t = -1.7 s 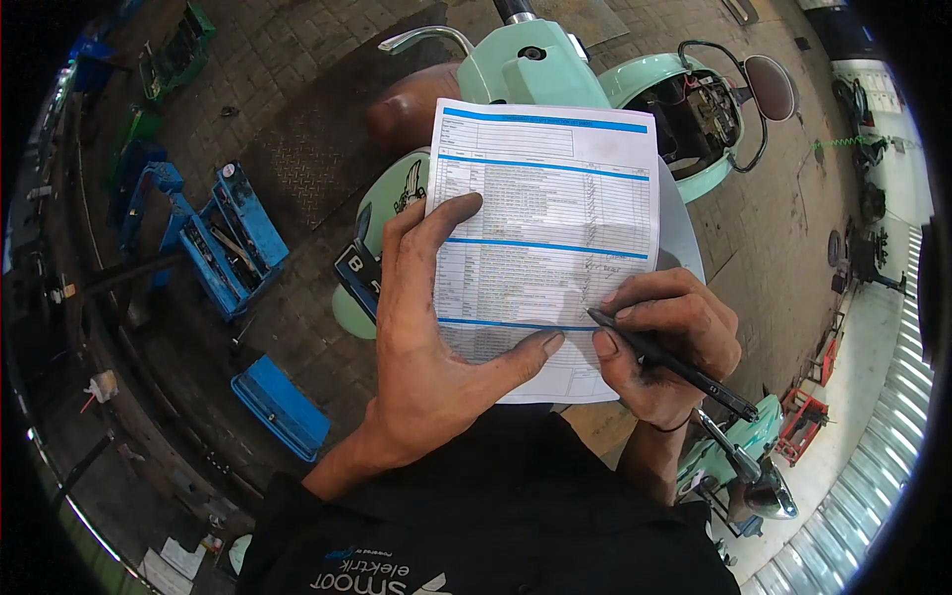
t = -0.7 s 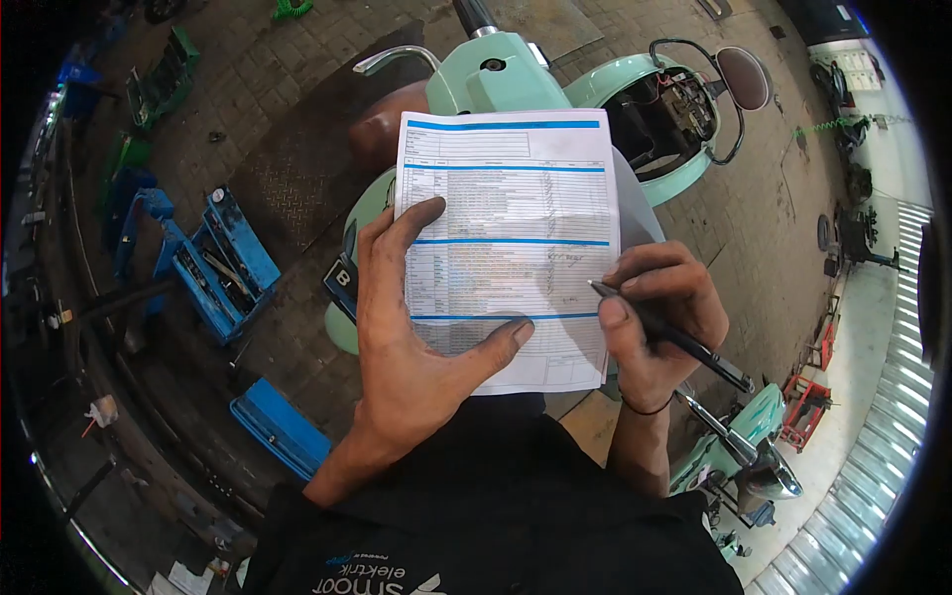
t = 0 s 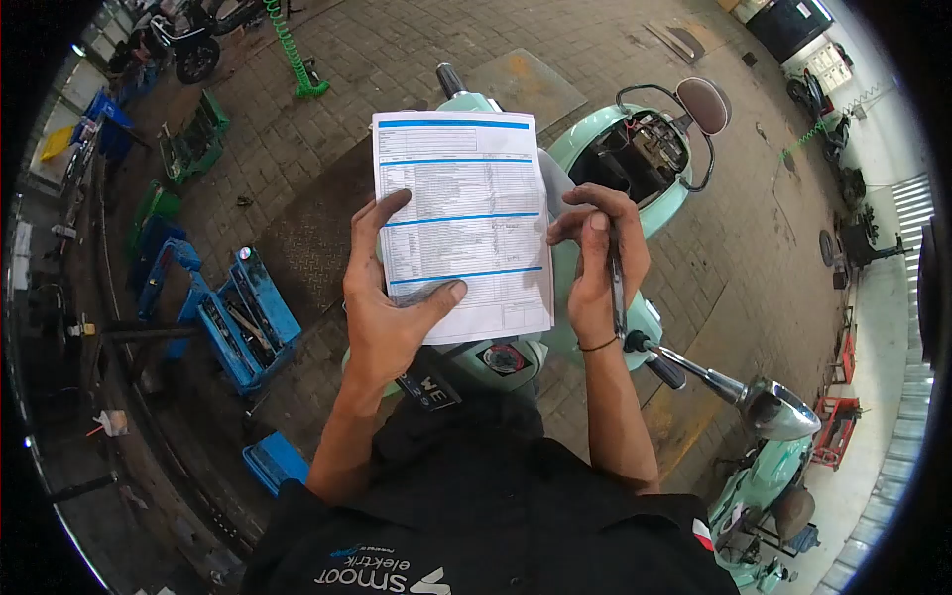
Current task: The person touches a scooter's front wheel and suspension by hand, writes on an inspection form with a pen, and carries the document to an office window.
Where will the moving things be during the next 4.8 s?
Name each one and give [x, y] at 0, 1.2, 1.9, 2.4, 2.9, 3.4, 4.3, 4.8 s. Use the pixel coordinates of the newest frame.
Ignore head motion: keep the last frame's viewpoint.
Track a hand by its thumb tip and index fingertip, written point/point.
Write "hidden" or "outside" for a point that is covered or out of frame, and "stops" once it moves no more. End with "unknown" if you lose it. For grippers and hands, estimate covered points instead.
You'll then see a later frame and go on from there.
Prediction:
white and blue inspection form sheets: [461, 226] [506, 325] [505, 311] [489, 278] [482, 278] [487, 279] [453, 229] [553, 226]
black pen: [616, 280] [645, 359] [565, 242] [554, 245] [554, 247] [559, 250] [577, 407] [642, 304]
left hand: [470, 287]/[406, 195] [432, 327]/[406, 253] [466, 313]/[454, 253] [464, 277]/[453, 240] [462, 276]/[453, 241] [461, 276]/[451, 241] [482, 346]/[425, 290] [446, 228]/[389, 172]
right hand: [598, 212]/[579, 197] [591, 314]/[599, 273] [494, 238]/[502, 224] [488, 240]/[496, 222] [493, 239]/[503, 222] [497, 240]/[509, 225] [481, 441]/[500, 279] [583, 246]/[631, 178]

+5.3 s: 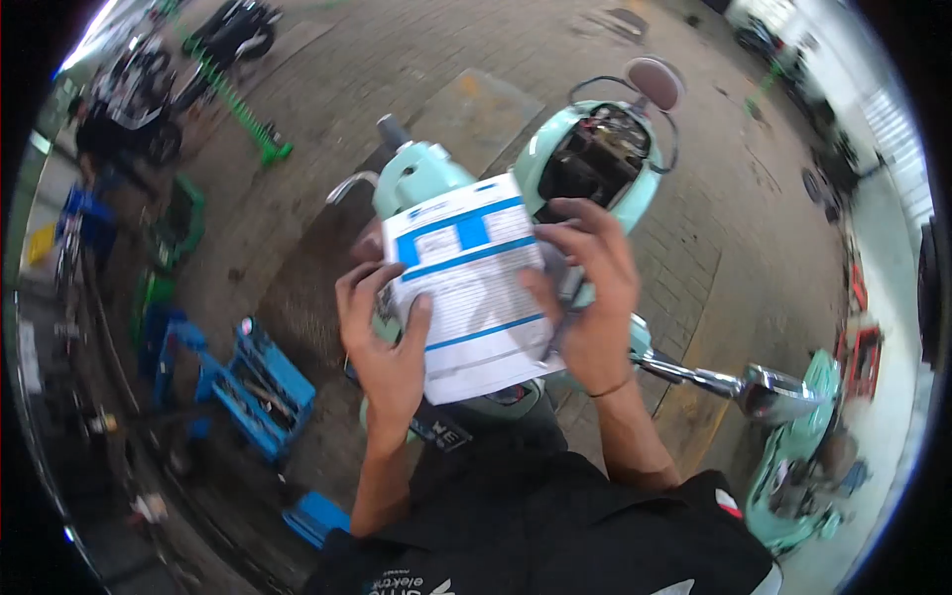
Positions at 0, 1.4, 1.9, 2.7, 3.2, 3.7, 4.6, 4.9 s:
white and blue inspection form sheets: [473, 290] [462, 262] [467, 256] [470, 260] [479, 272] [469, 286] stops
black pen: [567, 309] [505, 288] [509, 286] [515, 288] [573, 270] [558, 300] [568, 301] [570, 296]
left hand: [423, 299]/[395, 268] [455, 320]/[425, 275] [454, 321]/[426, 276] [459, 317]/[427, 277] [458, 318]/[428, 275] [442, 341]/[407, 288] [449, 332]/[409, 284] [447, 332]/[408, 285]
right hand: [538, 272]/[546, 229] [455, 305]/[455, 284] [460, 300]/[458, 283] [461, 299]/[469, 283] [516, 278]/[523, 265] [504, 299]/[513, 284] [512, 301]/[522, 288] [517, 294]/[527, 284]

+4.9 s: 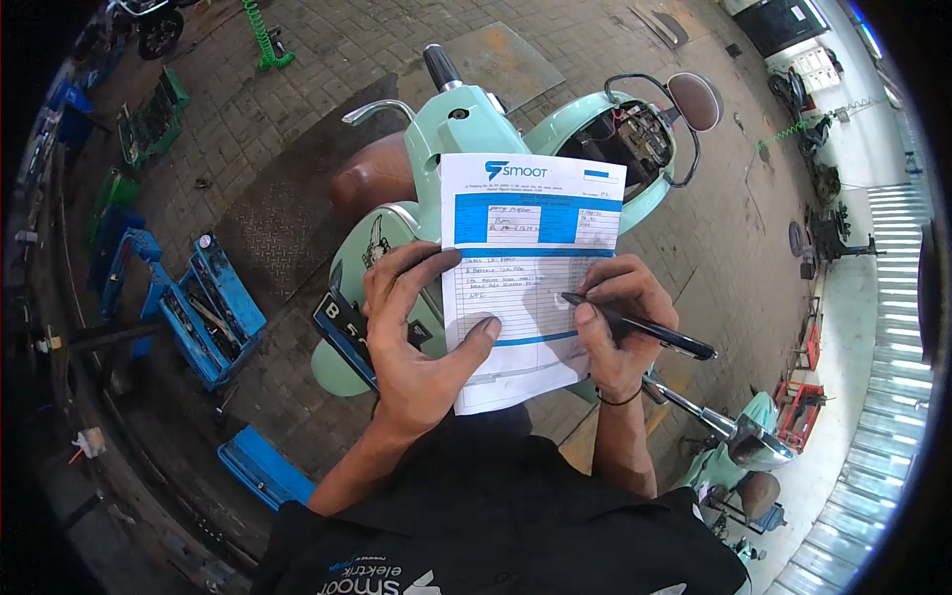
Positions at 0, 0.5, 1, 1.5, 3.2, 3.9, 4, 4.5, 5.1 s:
white and blue inspection form sheets: [527, 280] [534, 264] [537, 261] [529, 206] hidden hidden hidden hidden [534, 212]
black pen: [638, 324] [652, 316] [651, 311] [603, 338] [593, 320] [599, 320] [597, 322] [603, 321] [607, 326]
left hand: [486, 326]/[454, 263] [493, 311]/[461, 243] [495, 304]/[462, 233] [478, 267]/[453, 177] unknown
right hand: [581, 305]/[594, 297] [592, 295]/[604, 280] [589, 294]/[602, 276] [532, 334]/[542, 315] [520, 314]/[529, 302] [525, 313]/[538, 301] [523, 313]/[536, 301] [530, 313]/[543, 303] [532, 324]/[545, 308]

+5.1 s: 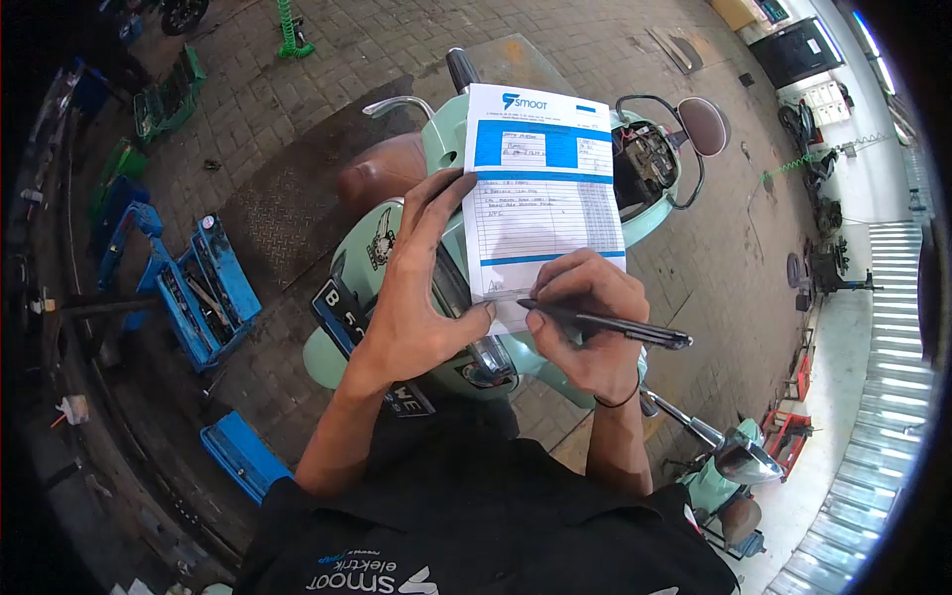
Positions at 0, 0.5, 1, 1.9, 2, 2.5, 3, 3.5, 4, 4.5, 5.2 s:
white and blue inspection form sheets: [543, 210] hidden hidden hidden hidden hidden hidden [544, 209] [526, 261] [524, 271] [528, 406]
black pen: [605, 323] [595, 315] [599, 313] [606, 316] [606, 316] [612, 319] [613, 319] [677, 306] [641, 355] [636, 317] [636, 445]
right hand: [533, 317]/[547, 301] [524, 303]/[539, 288] [528, 298]/[544, 285] [539, 299]/[552, 290] [540, 298]/[555, 288] [545, 301]/[560, 291] [548, 299]/[563, 292] [615, 286]/[630, 281] [581, 357]/[593, 349] [574, 301]/[585, 290] [610, 422]/[615, 371]

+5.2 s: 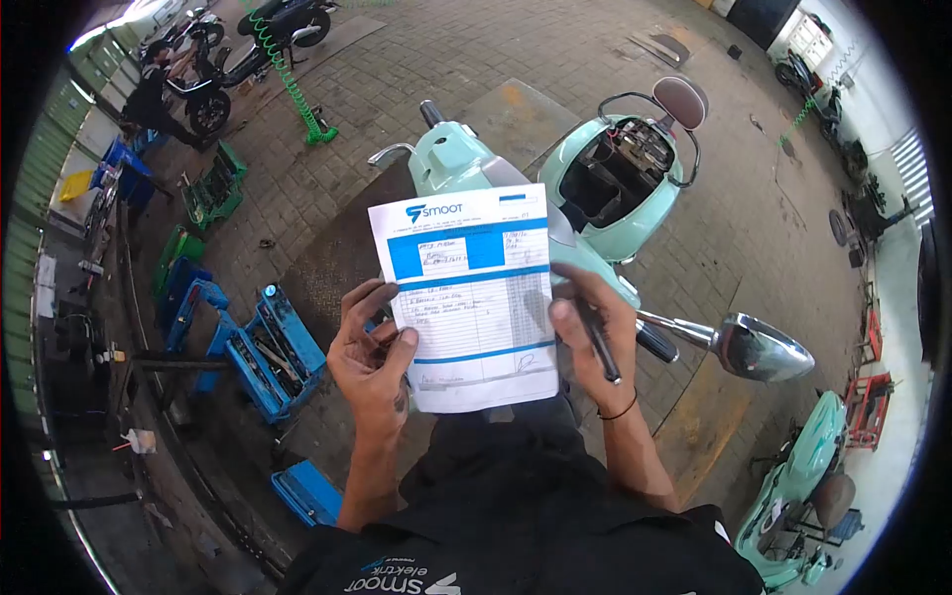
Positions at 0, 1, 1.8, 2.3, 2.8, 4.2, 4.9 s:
white and blue inspection form sheets: [472, 300] [721, 455] [799, 264] [783, 163] hidden [750, 37] [749, 44]
black pen: [597, 338] [731, 466] [804, 267] hidden hidden [754, 40] [752, 45]
left hand: [412, 332]/[391, 288] [624, 402]/[605, 394] [743, 200]/[736, 200] [726, 177]/[722, 178] unknown
right hand: [548, 307]/[554, 272] [729, 463]/[729, 465] [804, 271]/[805, 269] [791, 166]/[791, 166] unknown

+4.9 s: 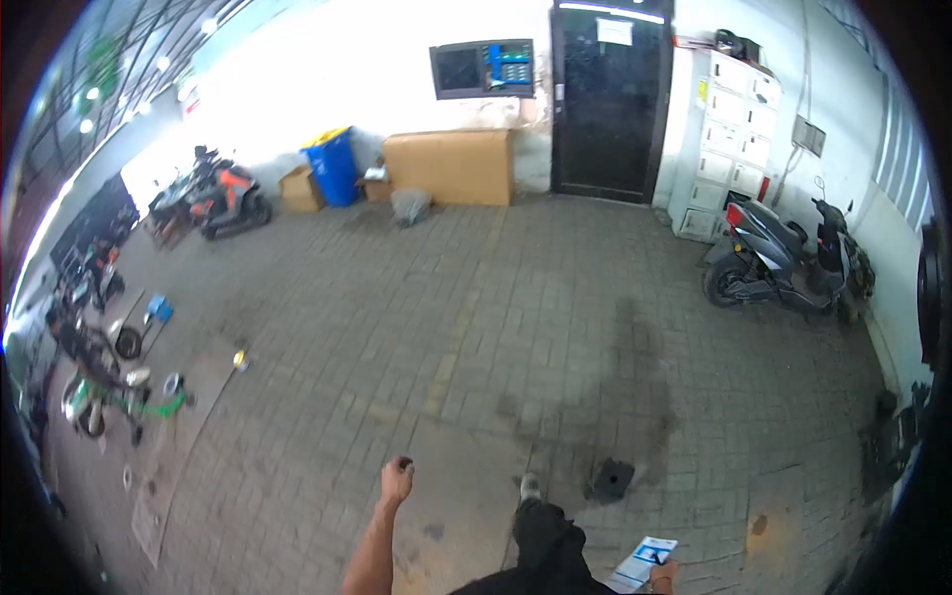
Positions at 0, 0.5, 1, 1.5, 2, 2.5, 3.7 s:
white and blue inspection form sheets: [643, 565] [576, 322] [560, 269] [545, 187] [519, 126] [514, 94] [512, 93]
black pen: [656, 558] [591, 323] [570, 265] [553, 184] [526, 123] [519, 92] hidden
left hand: [413, 470]/[411, 467] [440, 401]/[437, 409] [434, 251]/[433, 254] [461, 204]/[461, 205] [465, 174]/[462, 177] [502, 93]/[501, 90] [501, 95]/[500, 94]
right hand: [653, 563]/[656, 560] [587, 321]/[591, 319] [567, 265]/[571, 268] [552, 182]/[554, 184] [527, 123]/[524, 122] [518, 91]/[517, 91] [517, 91]/[517, 91]

